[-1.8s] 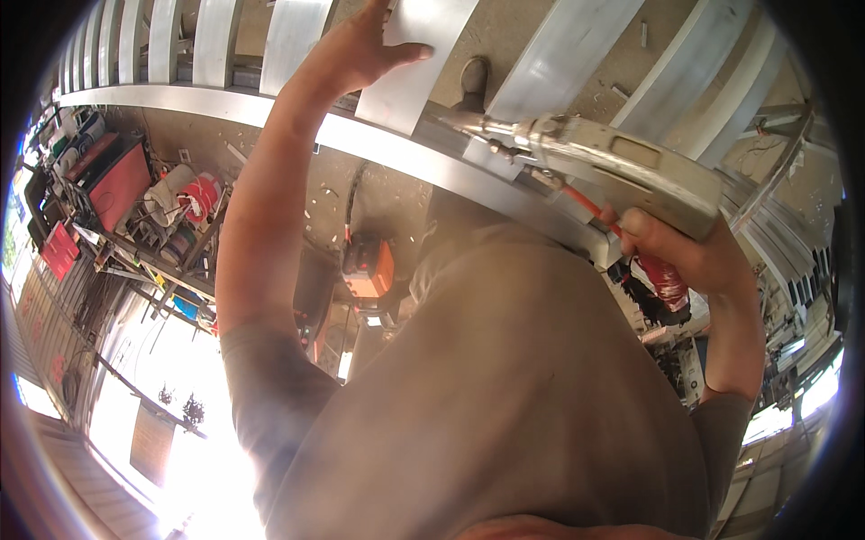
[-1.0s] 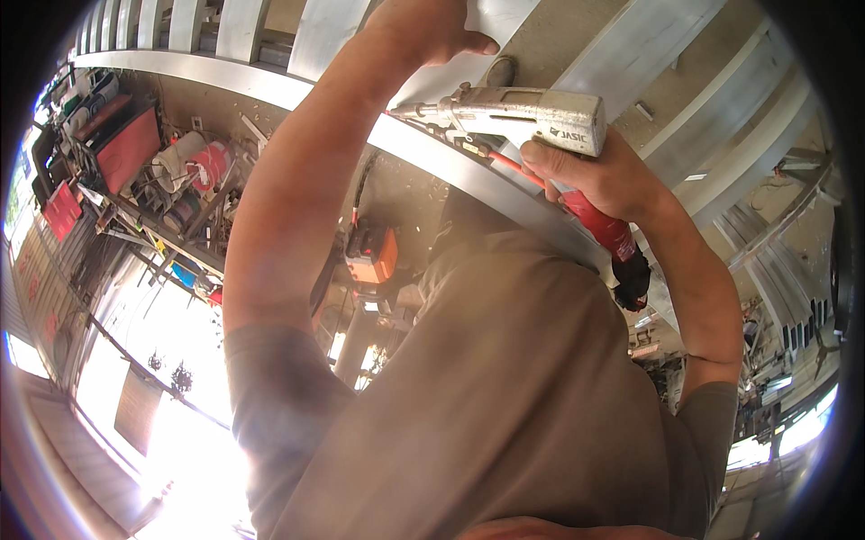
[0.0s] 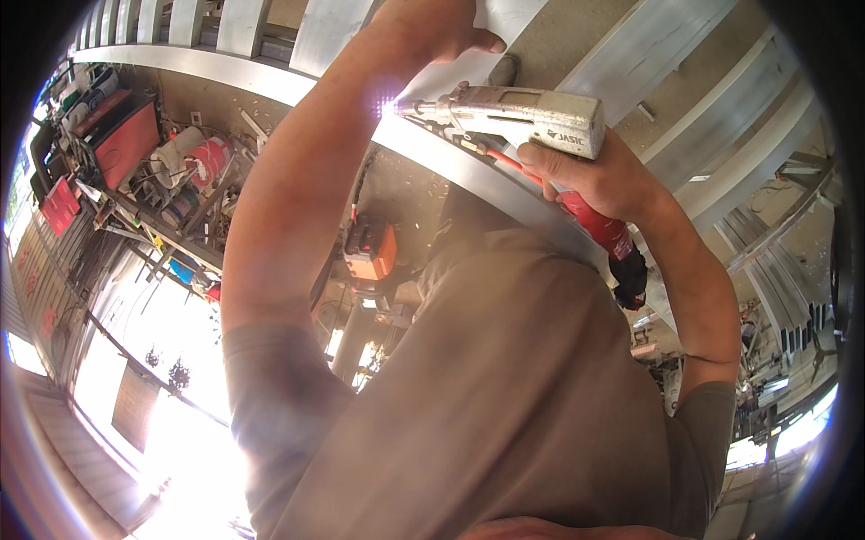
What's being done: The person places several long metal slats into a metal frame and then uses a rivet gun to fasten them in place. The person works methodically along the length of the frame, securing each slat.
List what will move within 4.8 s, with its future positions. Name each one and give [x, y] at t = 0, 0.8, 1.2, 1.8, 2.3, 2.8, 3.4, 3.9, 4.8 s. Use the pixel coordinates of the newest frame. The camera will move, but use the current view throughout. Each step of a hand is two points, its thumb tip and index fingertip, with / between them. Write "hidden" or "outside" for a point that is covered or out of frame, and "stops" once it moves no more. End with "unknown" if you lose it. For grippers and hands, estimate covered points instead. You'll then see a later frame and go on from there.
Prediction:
white JASIC handheld laser welding gun: [531, 117] [536, 121] [545, 126] [558, 131] [567, 136] [575, 144] [584, 151] [587, 161] [626, 282]
left hand: [486, 35]/outside [493, 42]/outside [492, 40]/outside [494, 37]/outside [496, 37]/outside [498, 38]/outside [500, 39]/outside [500, 39]/outside [314, 102]/[293, 79]
right hand: [521, 152]/[507, 133] [526, 158]/[507, 127] [533, 164]/[516, 132] [544, 171]/[529, 139] [555, 173]/[539, 145] [564, 181]/[549, 148] [575, 193]/[558, 161] [581, 204]/[570, 171] [608, 319]/[604, 282]

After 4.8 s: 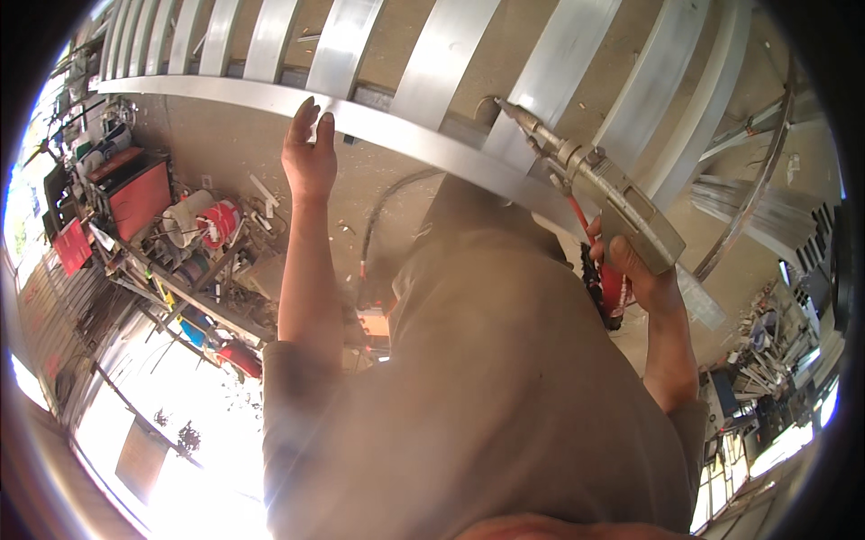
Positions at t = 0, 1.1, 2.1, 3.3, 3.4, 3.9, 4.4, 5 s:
white JASIC handheld laser welding gun: [619, 205] [481, 106] [401, 43] [372, 38] [370, 36] [379, 42] [383, 43] [394, 45]
left hand: [326, 114]/[309, 99] [351, 69]/[344, 38] [368, 38]/outside [364, 29]/outside [362, 26]/outside [363, 31]/outside [374, 18]/outside [368, 41]/outside
right hand: [614, 241]/[602, 219] [448, 129]/[464, 125] [384, 58]/[400, 65] [358, 51]/[373, 62] [353, 49]/[373, 64] [365, 57]/[373, 61] [371, 58]/[378, 61] [380, 61]/[390, 69]

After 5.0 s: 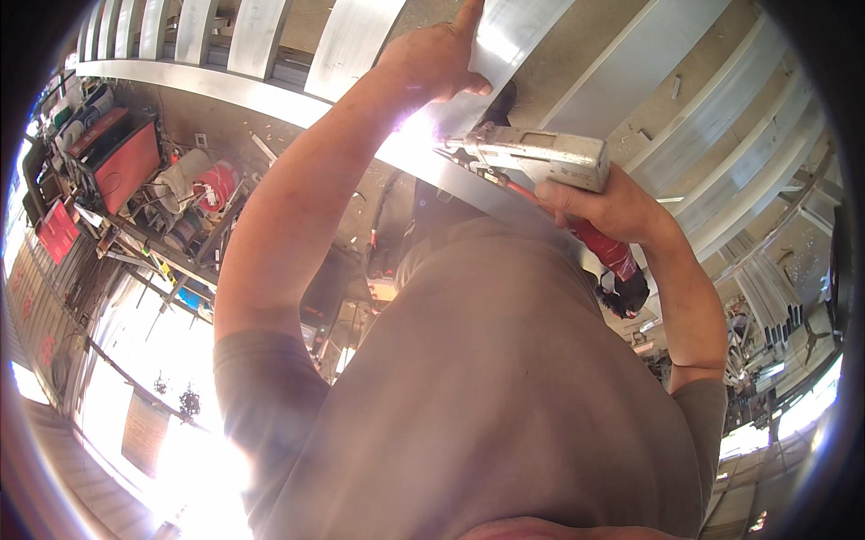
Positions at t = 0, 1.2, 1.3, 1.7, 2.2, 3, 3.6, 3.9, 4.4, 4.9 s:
white JASIC handheld laser welding gun: [545, 155] [562, 172] [563, 172] [569, 177] [574, 185] [594, 219] [504, 160] [438, 92] [397, 72] [397, 73]
left hand: [477, 83]/[461, 2] [479, 84]/[471, 2] [479, 84]/[471, 2] [479, 86]/[472, 0] [478, 87]/outside [369, 30]/outside [362, 59]/[336, 8] [360, 55]/outside [358, 55]/outside [357, 54]/outside
right hand: [539, 192]/[525, 168] [559, 210]/[545, 182] [559, 211]/[548, 183] [567, 214]/[552, 183] [570, 222]/[561, 193] [591, 259]/[578, 222] [492, 201]/[493, 151] [425, 128]/[433, 118] [386, 96]/[390, 101] [386, 97]/[387, 95]

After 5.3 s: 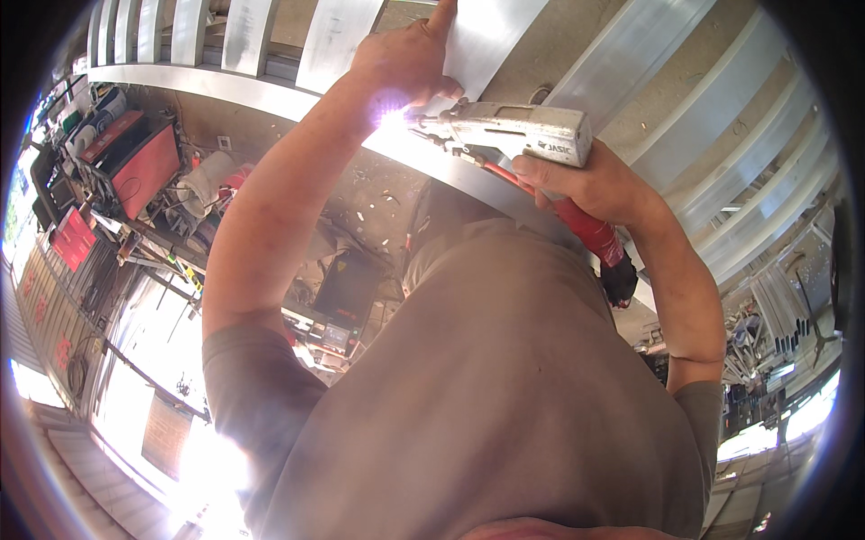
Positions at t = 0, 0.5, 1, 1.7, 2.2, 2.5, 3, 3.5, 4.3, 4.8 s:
white JASIC handheld laser welding gun: [520, 132] [527, 135] [536, 141] [551, 150] [559, 156] [563, 161] [572, 167] [576, 174] [590, 166] [526, 117]
left hand: [454, 86]/outside [456, 90]/outside [456, 82]/outside [459, 80]/outside [459, 92]/[442, 5] [455, 89]/[442, 1] [452, 86]/outside [450, 83]/outside [346, 43]/[319, 6] [345, 61]/[335, 23]
right hand: [514, 166]/[501, 149] [518, 169]/[502, 138] [531, 175]/[516, 148] [544, 185]/[535, 167] [554, 189]/[544, 172] [557, 194]/[550, 178] [563, 202]/[554, 174] [571, 209]/[562, 180] [589, 224]/[577, 190] [515, 156]/[513, 135]

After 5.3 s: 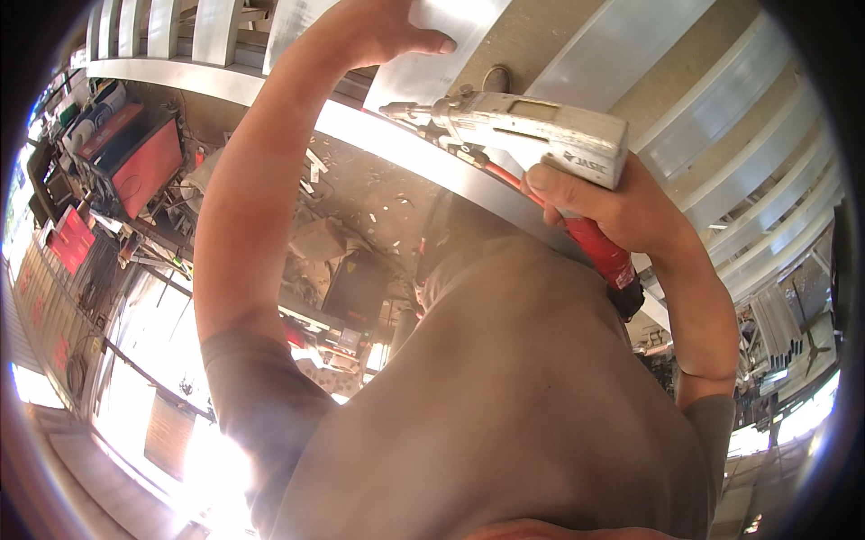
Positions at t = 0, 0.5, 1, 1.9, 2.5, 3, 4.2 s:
white JASIC handheld laser welding gun: [541, 132] [503, 114] [500, 116] [510, 118] [522, 126] [533, 135] [559, 154]
left hand: [446, 44]/outside [446, 47]/outside [449, 45]/outside [456, 43]/outside [458, 33]/outside [462, 27]/outside [464, 28]/outside
right hand: [533, 172]/[521, 147] [496, 151]/[474, 124] [490, 152]/[480, 130] [501, 158]/[486, 127] [515, 168]/[501, 139] [527, 178]/[517, 161] [549, 198]/[550, 187]

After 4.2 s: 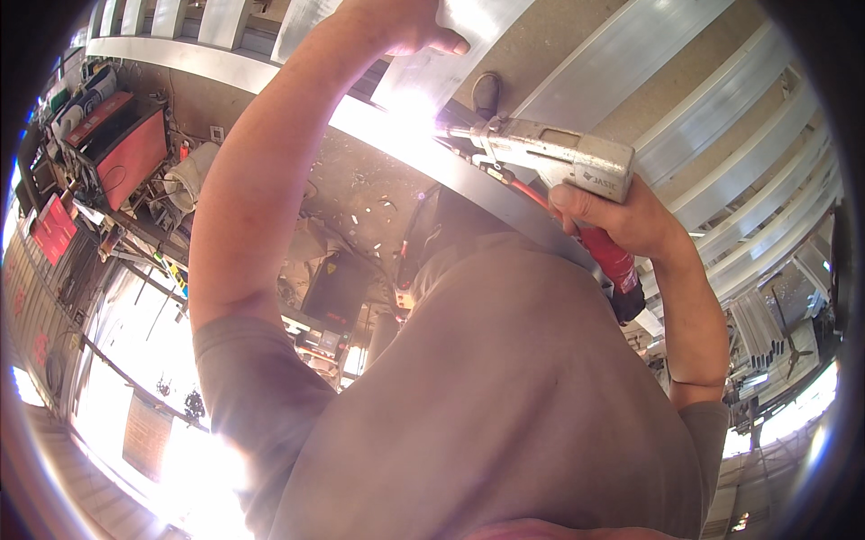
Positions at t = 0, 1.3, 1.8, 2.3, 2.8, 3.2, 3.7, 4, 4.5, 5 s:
white JASIC handheld laser welding gun: [561, 154] [562, 112] [519, 107] [516, 112] [515, 113] [518, 117] [572, 136] [601, 194] [580, 257] [477, 198]
left hand: [476, 31]/outside [387, 144]/[323, 129] [448, 174]/[373, 145] [448, 172]/[374, 147] [448, 172]/[373, 146] [448, 173]/[372, 145] [447, 171]/[371, 142] [444, 168]/[369, 140] [441, 161]/[368, 130] [307, 22]/outside
right hand: [552, 194]/[550, 185] [561, 147]/[545, 142] [510, 136]/[504, 138] [506, 150]/[495, 132] [505, 151]/[493, 124] [506, 155]/[495, 131] [563, 173]/[550, 161] [587, 229]/[571, 201] [562, 290]/[561, 245] [442, 237]/[463, 191]

